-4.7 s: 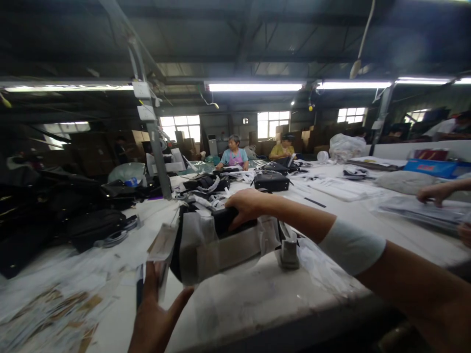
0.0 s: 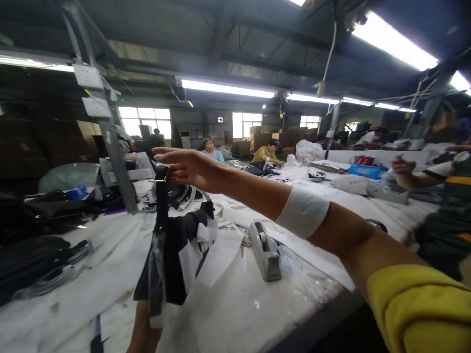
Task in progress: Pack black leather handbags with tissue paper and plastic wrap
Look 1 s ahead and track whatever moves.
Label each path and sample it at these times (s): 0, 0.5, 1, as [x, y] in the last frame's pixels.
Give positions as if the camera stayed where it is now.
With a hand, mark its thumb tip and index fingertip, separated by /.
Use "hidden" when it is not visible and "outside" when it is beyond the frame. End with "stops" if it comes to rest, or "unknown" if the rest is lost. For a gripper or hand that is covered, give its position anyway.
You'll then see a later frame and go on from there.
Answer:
small black handbag with coiled strap: [175, 255] [184, 280] [177, 238]
left hand: [158, 269]/[160, 261] [166, 281]/[180, 269] [157, 247]/[168, 240]
right hand: [157, 159]/[148, 152] [168, 182]/[162, 171] [189, 196]/[192, 183]

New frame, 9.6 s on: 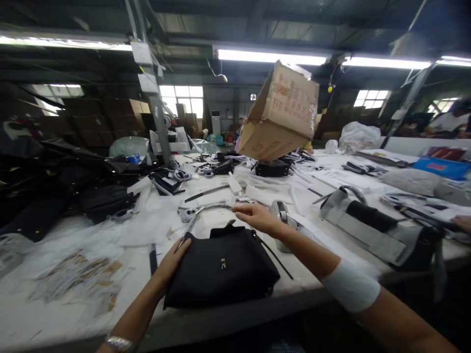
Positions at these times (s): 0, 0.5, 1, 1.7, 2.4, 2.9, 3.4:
black handbag with gold clasp: [221, 267] [224, 257] [222, 256] [221, 260] [221, 259] [221, 258] [220, 249]
left hand: [190, 239]/[186, 238] [211, 299]/[219, 254] [198, 276]/[219, 262] [206, 289]/[225, 272] [206, 289]/[223, 270] [200, 286]/[221, 270] [202, 302]/[212, 292]
right hand: [233, 216]/[230, 213] [242, 288]/[232, 249] [241, 272]/[228, 255] [246, 286]/[230, 265] [229, 256]/[227, 253] [217, 225]/[221, 220] [225, 217]/[225, 215]

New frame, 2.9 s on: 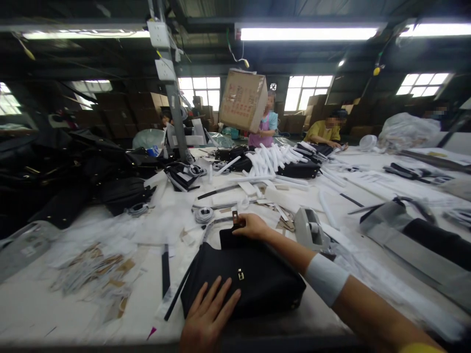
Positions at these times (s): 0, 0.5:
left hand: [214, 310]/[239, 293] [217, 340]/[230, 326]
right hand: [234, 233]/[239, 228] [249, 235]/[250, 232]

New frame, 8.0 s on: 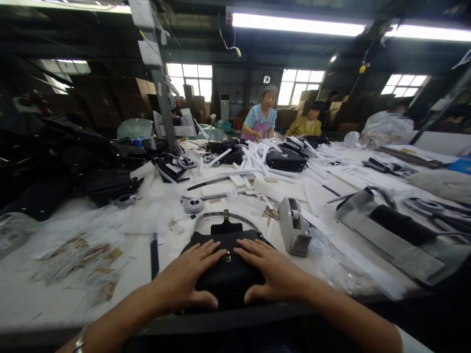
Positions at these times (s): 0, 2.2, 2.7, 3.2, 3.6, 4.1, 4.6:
white tissue paper sheet: hidden hidden [228, 173] [249, 225] [241, 234] [245, 240] [250, 239]
right hand: [244, 294]/[233, 246] [255, 206]/[258, 204] [223, 166]/[226, 163] [225, 238]/[222, 238] [238, 252]/[232, 248] [244, 261]/[236, 251] [246, 263]/[238, 252]

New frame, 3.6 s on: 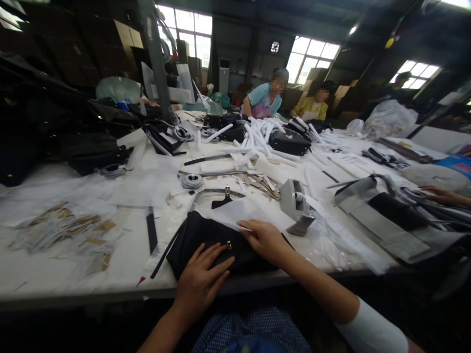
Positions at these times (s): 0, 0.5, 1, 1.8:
white tissue paper sheet: [247, 213] [249, 219] [255, 219] [248, 217]
left hand: [223, 271]/[235, 258] [226, 250]/[228, 240] [236, 245]/[240, 247] [238, 246]/[237, 241]
right hand: [243, 231]/[236, 227] [247, 239]/[239, 229] stops

